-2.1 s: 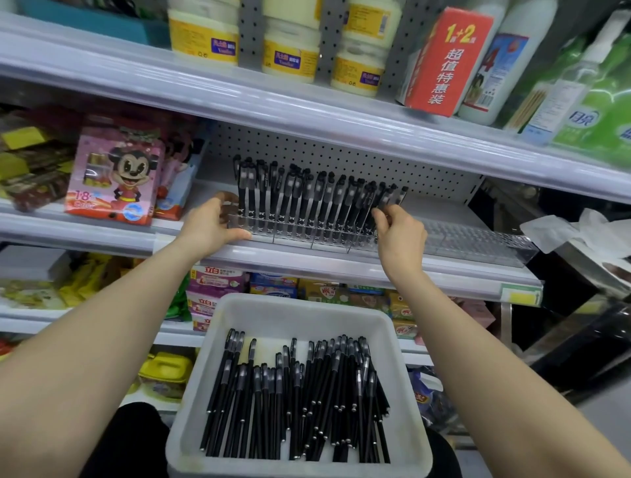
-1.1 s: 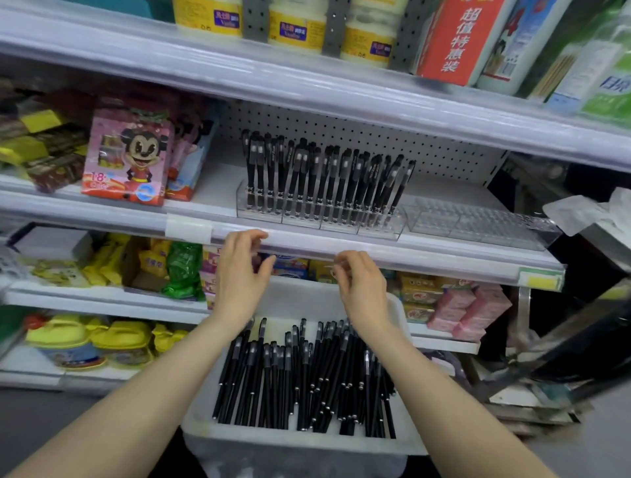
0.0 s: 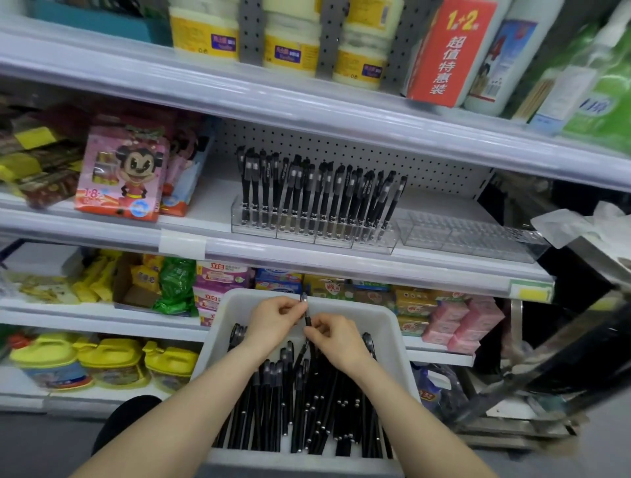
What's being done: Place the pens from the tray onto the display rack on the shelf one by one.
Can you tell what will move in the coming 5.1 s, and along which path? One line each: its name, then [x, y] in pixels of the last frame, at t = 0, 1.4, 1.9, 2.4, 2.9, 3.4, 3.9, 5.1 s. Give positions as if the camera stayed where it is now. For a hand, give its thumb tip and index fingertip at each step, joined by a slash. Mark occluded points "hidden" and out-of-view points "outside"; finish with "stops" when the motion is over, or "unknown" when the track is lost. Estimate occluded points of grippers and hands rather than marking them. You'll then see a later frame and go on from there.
black gel pen: [309, 325] [389, 204] hidden hidden hidden hidden hidden hidden
black gel pen: hidden [303, 336] [337, 236] [375, 230] [423, 190] [405, 190] [396, 202] [395, 209]
left hand: [306, 303]/[304, 309] [314, 320]/[308, 326] [333, 220]/[335, 212] [339, 255]/[337, 251] [322, 355]/[318, 345] [315, 351]/[320, 343] [312, 351]/[314, 346] [306, 279]/[304, 274]
right hand: [305, 328]/[311, 337] [385, 207]/[388, 212] [356, 230]/[353, 227] [366, 238]/[365, 243] [417, 196]/[413, 202] [402, 196]/[402, 197] [388, 216]/[389, 222] [312, 296]/[311, 291]

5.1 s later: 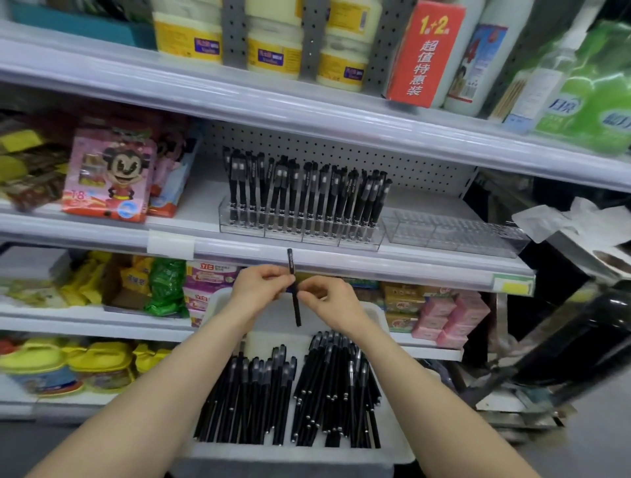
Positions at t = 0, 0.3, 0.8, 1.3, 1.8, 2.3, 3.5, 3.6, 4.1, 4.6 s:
black gel pen: [294, 287] [301, 272] [276, 188] [239, 178] [236, 184] hidden hidden hidden hidden hidden
black gel pen: hidden hidden hidden hidden hidden [271, 351] [288, 255] [288, 248] [260, 172] [246, 186]
left hand: [293, 277]/[291, 272] [285, 288]/[283, 281] [272, 359]/[263, 358] [274, 360]/[261, 355] [274, 355]/[264, 350] [276, 325]/[275, 321] [255, 347]/[254, 335] [246, 348]/[245, 335] [237, 347]/[254, 330] [236, 346]/[252, 329]
right hand: [299, 293]/[298, 289] [294, 277]/[297, 276] [275, 189]/[278, 198] [232, 179]/[241, 195] [228, 197]/[242, 212] [247, 216]/[243, 211] [284, 245]/[286, 248] [284, 235]/[286, 238] [256, 169]/[259, 173] [239, 185]/[245, 191]

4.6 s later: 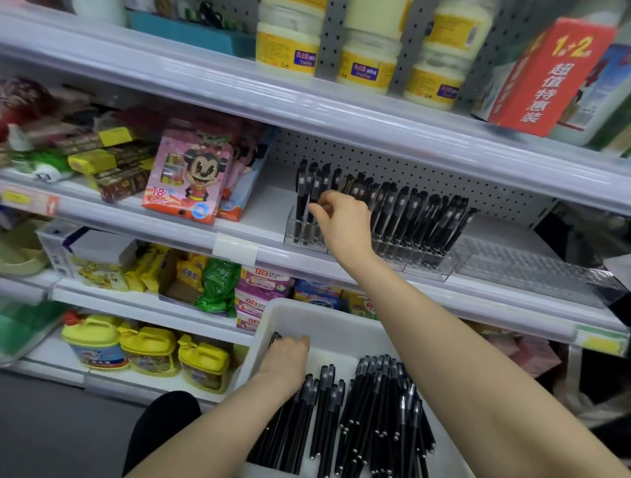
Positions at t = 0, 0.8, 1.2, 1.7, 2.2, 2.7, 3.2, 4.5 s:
black gel pen: hidden [326, 306] [342, 296] [352, 283] [352, 196] [328, 200] [332, 203] hidden
left hand: [285, 360]/[301, 343] [325, 284]/[324, 272] [338, 279]/[339, 264] [317, 382]/[307, 372] [318, 369]/[310, 362] [315, 364]/[308, 358] [316, 366]/[308, 359] [332, 268]/[332, 263]
right hand: [313, 198]/[316, 204] [339, 293]/[337, 293] [339, 301]/[338, 301] [352, 287]/[352, 290] [350, 205]/[351, 202] [324, 203]/[328, 204] [323, 208]/[325, 223] [342, 292]/[339, 289]

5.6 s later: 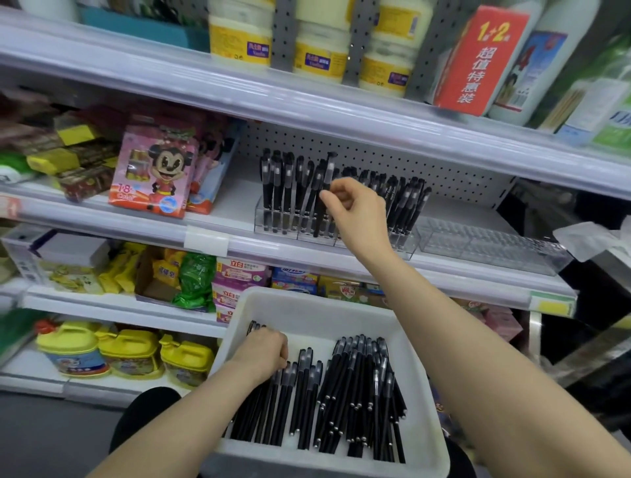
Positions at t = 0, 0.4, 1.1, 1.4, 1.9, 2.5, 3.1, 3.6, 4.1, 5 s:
black gel pen: [323, 195] [304, 184] [304, 194] hidden hidden hidden hidden hidden hidden hidden
black gel pen: hidden hidden hidden [285, 338] [317, 280] [327, 207] [319, 175] [324, 192] hidden hidden
black gel pen: hidden hidden hidden hidden hidden hidden hidden hidden [291, 385] [328, 268]
left hand: [283, 358]/[285, 353] [282, 356]/[283, 353] [281, 354]/[285, 354] [294, 310]/[296, 304] [310, 242]/[307, 235] [299, 368]/[303, 354] [298, 365]/[301, 351] [298, 361]/[300, 350] [293, 356]/[290, 340] [302, 312]/[305, 301]
right hand: [324, 190]/[325, 192] [305, 178]/[305, 180] [301, 195]/[302, 201] [320, 230]/[319, 235] [310, 277]/[313, 280] [327, 204]/[325, 203] [317, 171]/[317, 176] [310, 197]/[312, 205] [328, 234]/[326, 236] [321, 264]/[320, 266]

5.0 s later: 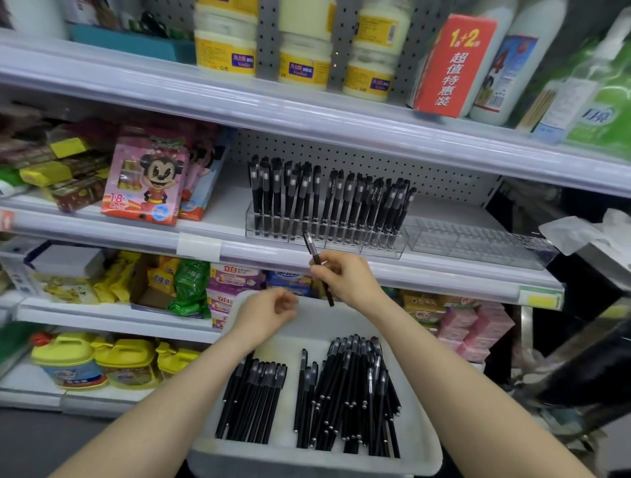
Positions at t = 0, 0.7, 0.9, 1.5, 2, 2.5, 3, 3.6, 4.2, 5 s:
black gel pen: [319, 270] [321, 184] [319, 182] [323, 203] hidden hidden hidden hidden hidden hidden
black gel pen: hidden hidden hidden hidden [291, 328] [308, 290] [321, 286] [344, 186] [332, 202] hidden
black gel pen: hidden hidden hidden hidden [269, 404] [269, 404] [269, 404] hidden hidden [273, 385]
left hand: [296, 314]/[298, 303] [289, 370]/[282, 357] [290, 368]/[283, 355] [288, 365]/[290, 352] [290, 297]/[294, 285] [302, 265]/[304, 248] [290, 374]/[275, 364] [288, 367]/[276, 363] [287, 366]/[276, 363] [298, 346]/[290, 344]
right hand: [312, 266]/[311, 268] [320, 179]/[325, 170] [317, 178]/[325, 170] [311, 203]/[316, 204] [311, 273]/[311, 275] [305, 290]/[306, 289] [319, 287]/[322, 286] [343, 189]/[345, 187] [320, 202]/[324, 203] [331, 228]/[329, 226]

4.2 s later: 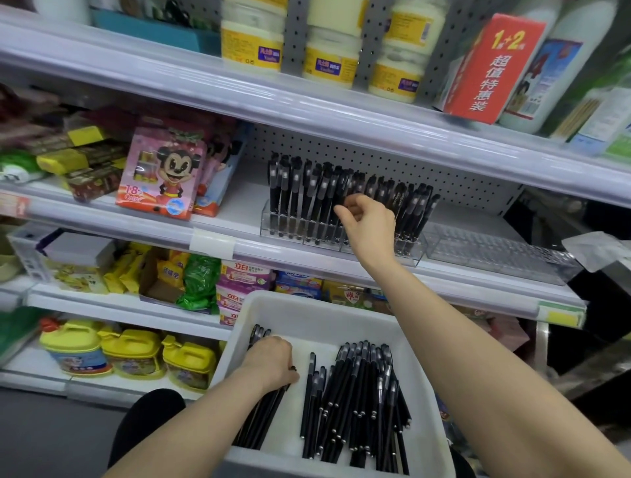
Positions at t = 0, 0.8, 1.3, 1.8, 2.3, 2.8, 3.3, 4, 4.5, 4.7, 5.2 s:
black gel pen: hidden [282, 390] [327, 284] [365, 244] [367, 195] [364, 207] [363, 209] hidden hidden hidden hidden
black gel pen: hidden hidden hidden hidden hidden hidden hidden hidden [308, 321] [320, 313] [352, 267]
left hand: [295, 369]/[284, 365] [308, 350]/[299, 347] [328, 251]/[324, 244] [302, 238]/[289, 214] [274, 228]/[260, 201] [276, 229]/[261, 201] [275, 232]/[259, 202] [278, 364]/[287, 359] [313, 286]/[316, 275] [318, 281]/[322, 269] [289, 369]/[286, 358]
right hand: [339, 205]/[342, 206] [349, 232]/[346, 230] [333, 272]/[332, 269] [362, 239]/[364, 236] [363, 190]/[366, 190] [353, 201]/[355, 201] [351, 208]/[353, 208] [325, 302]/[325, 306] [314, 318]/[315, 311] [318, 312]/[319, 306] [352, 265]/[354, 263]

